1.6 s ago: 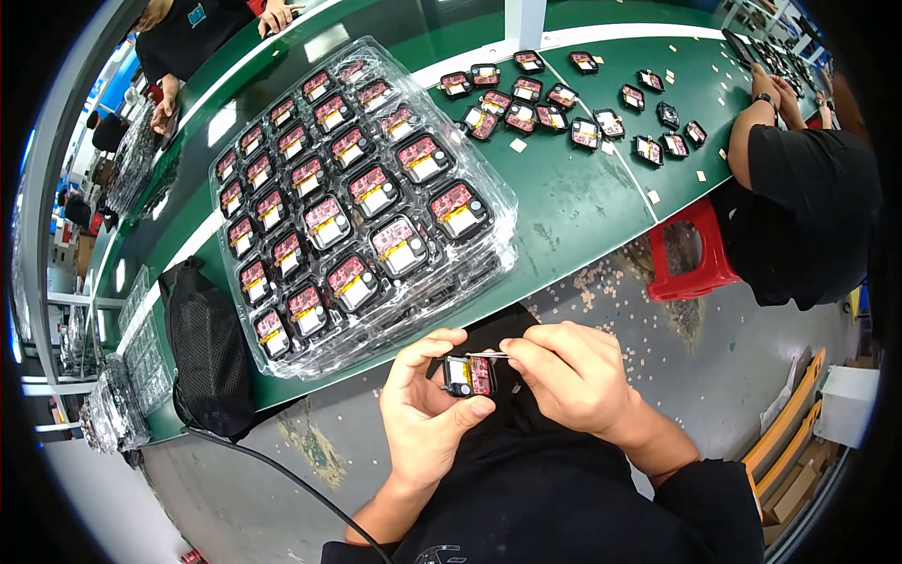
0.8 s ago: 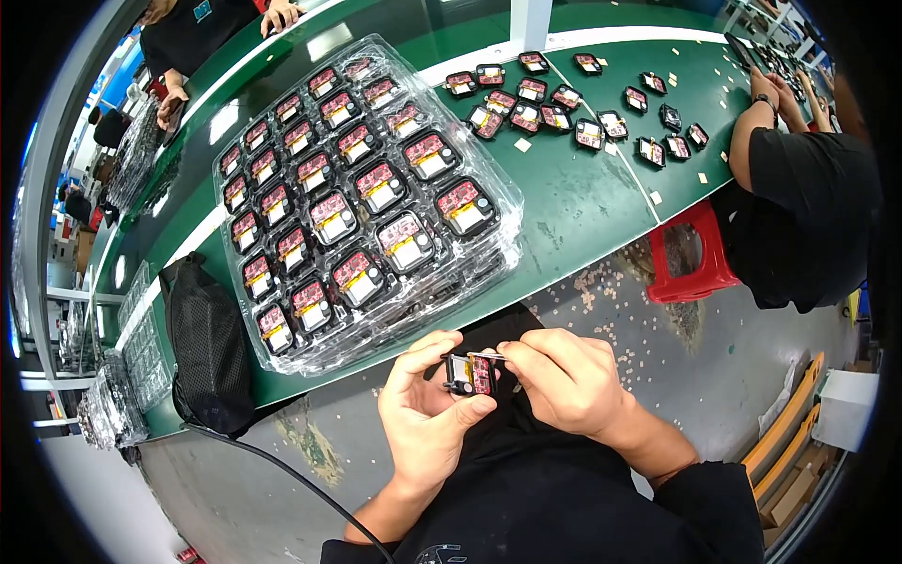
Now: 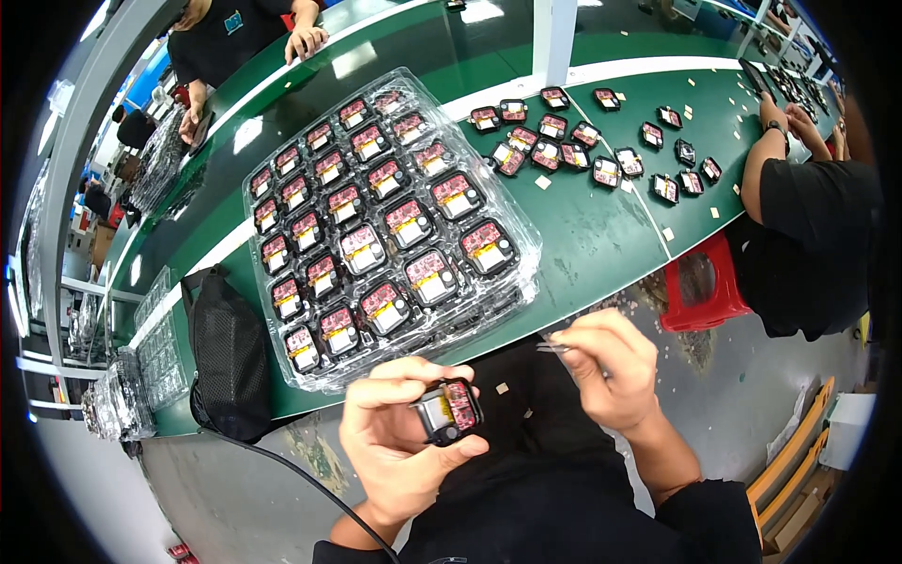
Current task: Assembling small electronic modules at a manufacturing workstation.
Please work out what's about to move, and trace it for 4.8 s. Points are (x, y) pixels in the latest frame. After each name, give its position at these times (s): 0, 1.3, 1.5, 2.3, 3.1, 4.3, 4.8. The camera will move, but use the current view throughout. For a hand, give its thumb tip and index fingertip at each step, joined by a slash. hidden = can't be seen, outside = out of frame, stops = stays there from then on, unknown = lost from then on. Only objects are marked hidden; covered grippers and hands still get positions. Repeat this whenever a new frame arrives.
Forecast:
metal tweezers: (555, 347) (617, 193) (609, 208) (614, 272) (541, 357) (538, 372) (543, 380)
small black electronic module: (448, 410) (436, 151) stops
small black electronic module: (606, 172) (610, 174) (607, 192) (606, 256) (519, 377) (523, 384) (527, 394)
left hand: (492, 450)/(420, 384) (430, 168)/(429, 152) (432, 167)/(430, 152) (476, 206)/(469, 175) (523, 417)/(503, 347) (537, 419)/(505, 355) (540, 429)/(507, 363)
right hand: (559, 347)/(561, 332) (612, 201)/(622, 188) (603, 213)/(617, 205) (592, 280)/(616, 231) (557, 373)/(560, 348) (556, 379)/(560, 363) (554, 388)/(557, 374)

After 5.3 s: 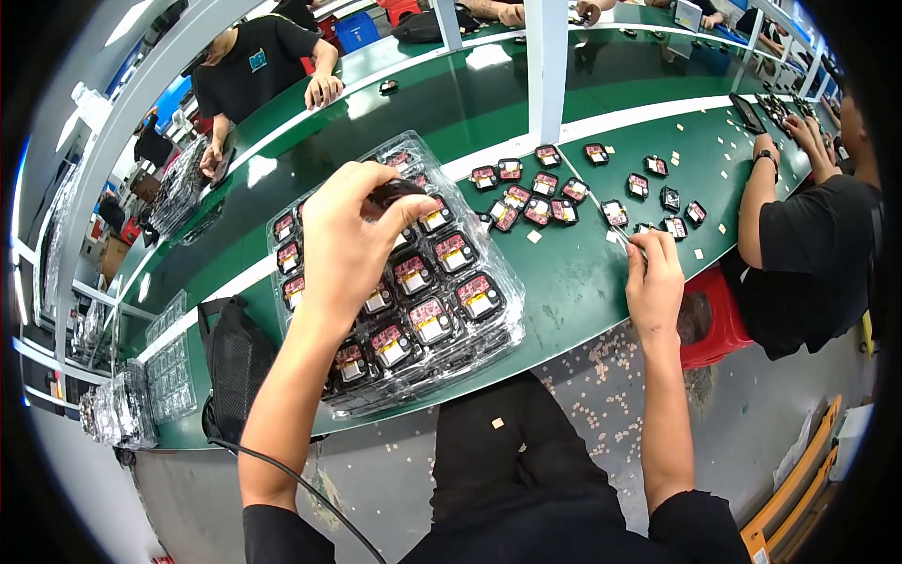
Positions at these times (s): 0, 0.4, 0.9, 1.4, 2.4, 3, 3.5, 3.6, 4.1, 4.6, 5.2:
metal tweezers: (623, 238) (622, 240) (613, 252) (604, 246) (572, 389) (564, 397) (554, 402) (551, 399) (592, 260) (585, 260) (596, 259)
small black electronic module: (399, 195) (416, 178) stops
small black electronic module: (615, 214) (615, 214) (615, 214) (609, 225) (553, 402) (542, 412) (535, 416) (534, 414) (416, 244) (408, 162) hidden
left hand: (426, 211)/(401, 186) (426, 182)/(413, 172) (413, 191)/(418, 180) (407, 197)/(415, 187) (547, 439)/(529, 365) (545, 448)/(528, 375) (546, 448)/(522, 376) (543, 445)/(518, 375) (447, 264)/(409, 227) (419, 166)/(406, 163) (400, 196)/(409, 154)
right hand: (634, 244)/(637, 240) (631, 245)/(635, 239) (616, 259)/(623, 253) (597, 254)/(613, 237) (585, 395)/(588, 373) (580, 403)/(581, 387) (567, 407)/(571, 390) (566, 406)/(569, 389) (590, 271)/(590, 258) (587, 268)/(589, 257) (593, 262)/(593, 252)

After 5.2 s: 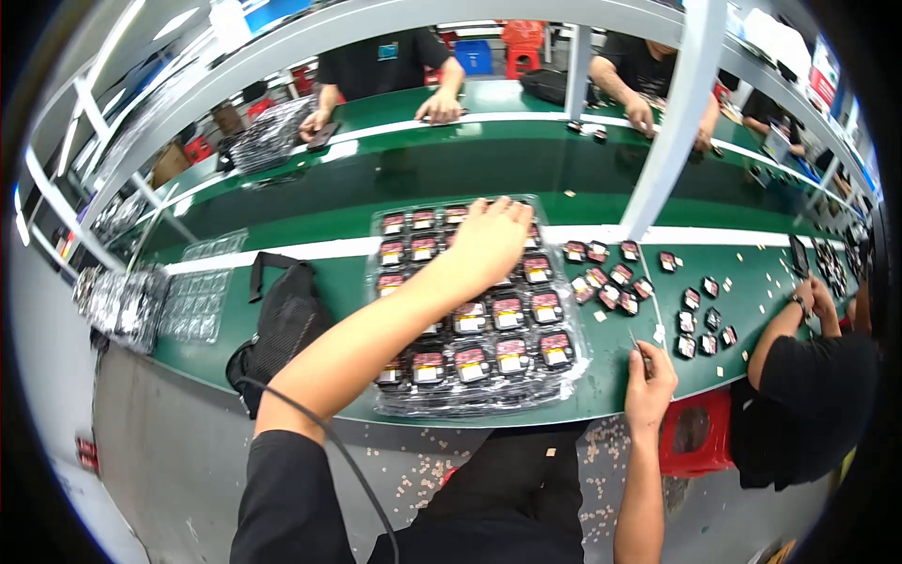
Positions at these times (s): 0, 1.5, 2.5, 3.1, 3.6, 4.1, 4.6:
metal tweezers: (640, 351) (636, 339) (625, 343) (574, 324) (579, 333) (578, 339) (583, 344)
left hand: (503, 240)/(522, 207) (522, 243)/(542, 207) (496, 236)/(519, 209) (518, 219)/(525, 211) (519, 220)/(517, 189) (524, 218)/(518, 204) (479, 279)/(486, 261)
right hand: (636, 353)/(639, 345) (640, 346)/(641, 337) (628, 349)/(632, 339) (562, 324)/(577, 302) (559, 340)/(569, 311) stops

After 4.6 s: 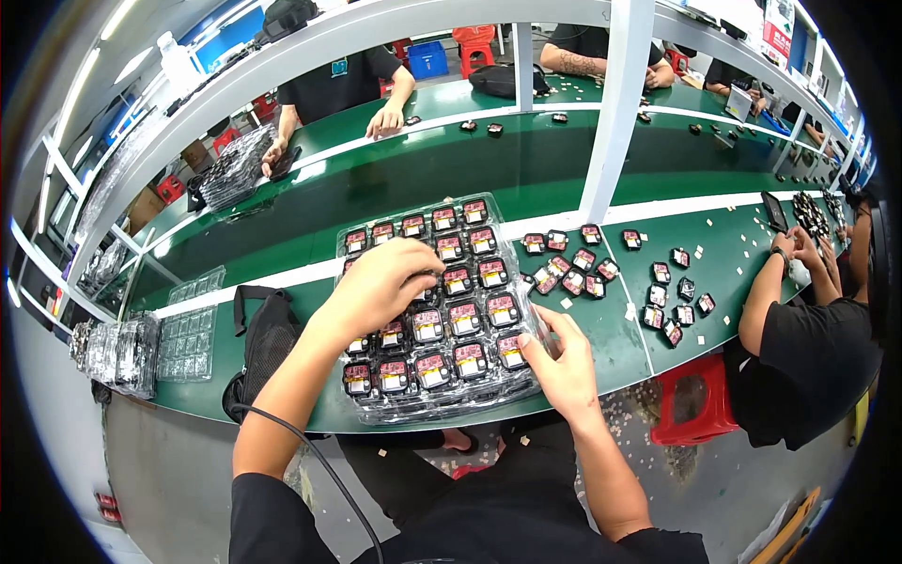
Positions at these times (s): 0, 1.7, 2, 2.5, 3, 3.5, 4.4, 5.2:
metal tweezers: (547, 333) (594, 347) (589, 346) (589, 346) (584, 345) (574, 350) (554, 359) (617, 345)
clear plastic compartment tray: hidden hidden hidden (92, 134) (56, 146) (237, 179) (433, 303) (428, 305)
small black electronic module: (653, 317) (653, 317) (653, 317) (653, 317) (653, 317) (653, 317) (653, 317) (611, 336)
left hand: (434, 286)/(438, 267) (115, 306)/(113, 288) (86, 210)/(86, 188) (69, 187)/(68, 179) (68, 237)/(63, 215) (204, 413)/(213, 425) (324, 389)/(344, 364) (388, 515)/(385, 523)
right hand: (522, 338)/(531, 308) (586, 341)/(589, 331) (578, 337)/(584, 327) (579, 338)/(585, 327) (574, 338)/(580, 328) (607, 354)/(601, 328) (546, 369)/(557, 367) (609, 347)/(625, 341)

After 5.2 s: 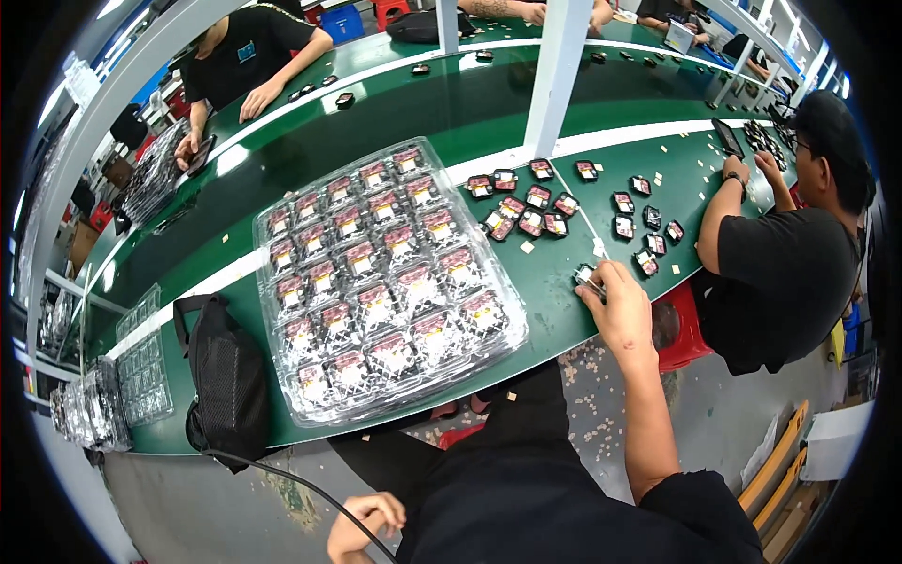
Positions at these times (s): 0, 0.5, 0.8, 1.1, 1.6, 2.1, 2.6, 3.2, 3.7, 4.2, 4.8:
metal tweezers: (595, 288) (530, 444) (500, 451) (434, 423) (434, 432) (435, 436) (433, 435) (433, 441) (427, 439) (563, 252) (436, 369)
clear plastic compartment tray: (383, 275) (383, 275) (383, 275) (383, 275) (383, 275) (383, 275) (383, 275) (383, 275) (383, 275) (416, 259) (376, 272)
small black electronic module: (586, 279) (482, 438) (451, 445) (396, 448) (403, 455) (403, 456) (402, 456) (399, 463) (398, 460) (321, 446) (313, 415)
left hand: (392, 511)/(391, 519) (481, 470)/(463, 404) (462, 464)/(441, 416) (404, 469)/(386, 418) (411, 477)/(393, 427) (411, 476)/(391, 426) (416, 477)/(392, 428) (416, 482)/(389, 432) (420, 480)/(387, 433) (368, 459)/(303, 443) (352, 427)/(305, 416)
right hand: (586, 291)/(603, 283) (489, 476)/(519, 430) (466, 490)/(485, 435) (456, 426)/(446, 409) (462, 432)/(443, 425) (455, 436)/(443, 428) (452, 436)/(443, 428) (450, 440)/(444, 434) (455, 442)/(437, 434) (564, 262)/(564, 250) (459, 372)/(444, 360)

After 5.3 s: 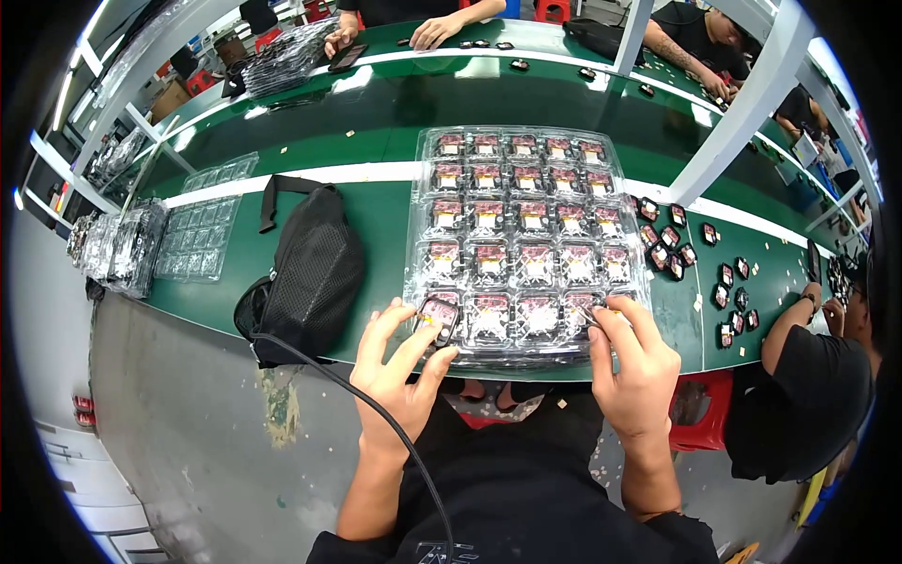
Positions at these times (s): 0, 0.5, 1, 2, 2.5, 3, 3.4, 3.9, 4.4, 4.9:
metal tweezers: (589, 319) (566, 312) hidden hidden hidden hidden hidden hidden hidden (599, 444)
small black electronic module: (437, 319) (419, 304) (420, 293) (440, 297) (437, 299) (435, 298) (427, 298) (432, 300) (456, 303) (456, 303)
small black electronic module: hidden (647, 242) hidden hidden hidden hidden (648, 326) (649, 326) (680, 322) (558, 409)
left hand: (446, 351)/(430, 326) (443, 342)/(416, 311) (451, 337)/(436, 299) (465, 338)/(452, 297) (456, 338)/(441, 293) (441, 331)/(439, 288) (427, 314)/(430, 286) (424, 321)/(435, 293) (424, 343)/(395, 315) (545, 443)/(541, 368)
right hand: (596, 330)/(601, 311) (582, 330)/(586, 314) (644, 258)/(643, 236) (650, 296)/(653, 278) (648, 326)/(649, 299) (644, 327)/(647, 301) (640, 326)/(645, 302) (637, 325)/(644, 303) (651, 348)/(689, 317) (547, 455)/(598, 401)

